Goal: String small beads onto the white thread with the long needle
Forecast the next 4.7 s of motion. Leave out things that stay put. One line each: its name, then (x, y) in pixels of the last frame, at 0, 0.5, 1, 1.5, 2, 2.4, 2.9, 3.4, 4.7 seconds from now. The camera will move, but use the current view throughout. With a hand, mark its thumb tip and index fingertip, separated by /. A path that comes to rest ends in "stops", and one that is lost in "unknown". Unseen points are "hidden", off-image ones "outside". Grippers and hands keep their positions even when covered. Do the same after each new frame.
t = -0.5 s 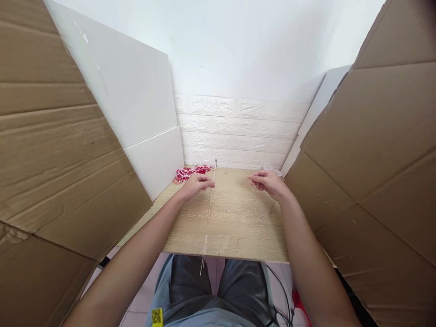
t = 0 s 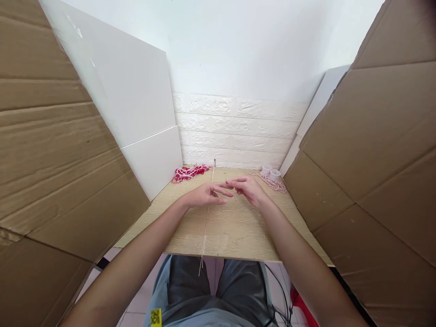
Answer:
thin white thread: (222, 191) (225, 193) (226, 195) (217, 196) (223, 192) (222, 191) (216, 193) (215, 194) (214, 200)
left hand: (227, 203)/(235, 197) (226, 202)/(234, 198) (215, 207)/(230, 205) (217, 187)/(226, 183) (216, 190)/(223, 190) (216, 188)/(219, 184) (213, 184)/(215, 177) (217, 195)/(222, 188) (207, 194)/(206, 195)
right hand: (228, 184)/(227, 184) (233, 180)/(233, 182) (239, 183)/(239, 185) (227, 191)/(221, 188) (235, 182)/(235, 182) (240, 183)/(239, 178) (223, 204)/(223, 211) (223, 193)/(220, 179) (231, 210)/(230, 210)

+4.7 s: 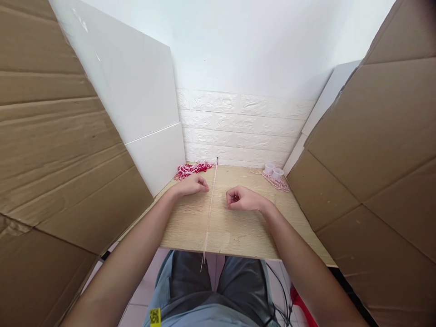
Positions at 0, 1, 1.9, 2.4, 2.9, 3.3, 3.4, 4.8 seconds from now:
left hand: (209, 191)/(208, 192) (211, 201)/(210, 200) (206, 177)/(202, 180) (198, 167)/(198, 170) unknown
right hand: (233, 208)/(232, 208) (220, 203)/(219, 204) (220, 203)/(223, 203) stops

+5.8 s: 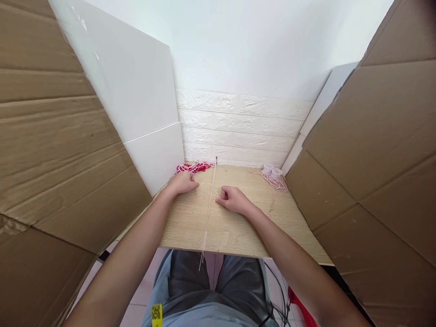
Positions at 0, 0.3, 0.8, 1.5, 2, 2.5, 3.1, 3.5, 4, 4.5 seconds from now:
left hand: (196, 186)/(192, 187) (191, 184)/(185, 184) (203, 187)/(200, 186) (206, 192)/(205, 191) (207, 198)/(205, 198) (206, 195)/(204, 197) (209, 195)/(207, 198) (208, 194)/(207, 198) (205, 193)/(203, 197) (205, 190)/(203, 194)
right hand: (218, 201)/(224, 200) (220, 198)/(223, 197) (222, 196)/(221, 194) (224, 195)/(223, 193) (222, 200)/(223, 200) (221, 200)/(221, 199) (214, 197)/(215, 195) (212, 196)/(215, 199) (217, 194)/(220, 200) (219, 193)/(224, 198)

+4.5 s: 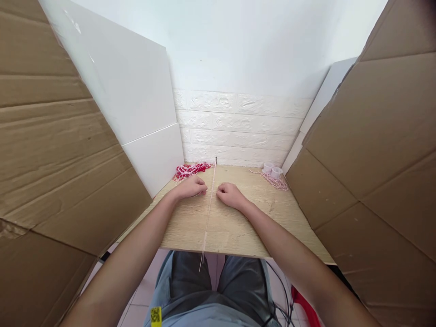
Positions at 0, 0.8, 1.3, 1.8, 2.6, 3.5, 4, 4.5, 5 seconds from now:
thin white thread: (211, 193) (212, 193) (212, 192) (211, 193) (213, 187) (214, 188) (221, 184) (217, 195) (220, 196)
left hand: (205, 191)/(203, 195) (203, 188)/(202, 192) (201, 187)/(197, 191) (201, 188)/(198, 194) (218, 186)/(215, 180) (213, 181)/(209, 185) (202, 173)/(192, 180) unknown
right hand: (219, 193)/(224, 198) (223, 190)/(224, 196) (223, 190)/(225, 196) (224, 190)/(225, 193) (214, 185)/(214, 177) (218, 183)/(214, 172) (248, 176)/(238, 166) (236, 204)/(230, 200) (231, 201)/(234, 201)

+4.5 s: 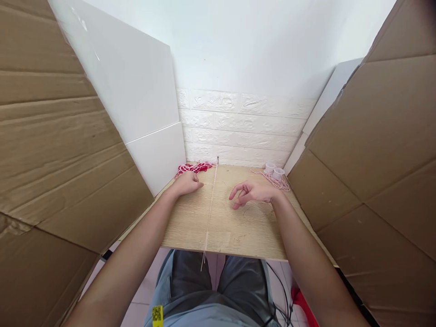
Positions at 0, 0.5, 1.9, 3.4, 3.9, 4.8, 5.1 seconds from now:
thin white thread: (219, 194) (222, 195) (224, 195) (216, 194) (224, 184) (209, 206) (216, 200)
right hand: (238, 204)/(232, 199) (233, 200)/(236, 200) (238, 180)/(237, 178) (224, 195)/(216, 187) (240, 173)/(234, 167) (222, 204)/(212, 191) (224, 204)/(224, 204)

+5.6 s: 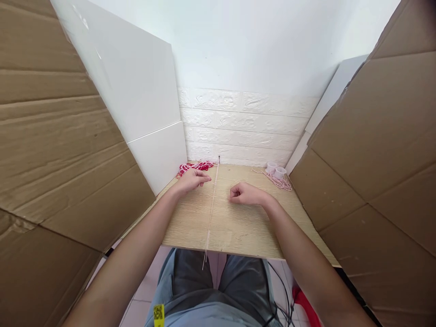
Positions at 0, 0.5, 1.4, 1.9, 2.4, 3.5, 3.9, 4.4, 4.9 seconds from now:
thin white thread: (219, 194) (217, 196) (217, 198) (216, 199) (209, 192) (213, 194) stops
left hand: (213, 180)/(210, 182) (209, 191)/(208, 190) (211, 195)/(211, 194) (213, 196)/(211, 196) (200, 173)/(197, 178) (203, 184)/(202, 184) (208, 192)/(209, 189) (211, 192)/(210, 192) (203, 185)/(205, 181)
right hand: (233, 201)/(235, 203) (234, 201)/(239, 201) (227, 203)/(229, 205) (224, 202)/(226, 204) stops

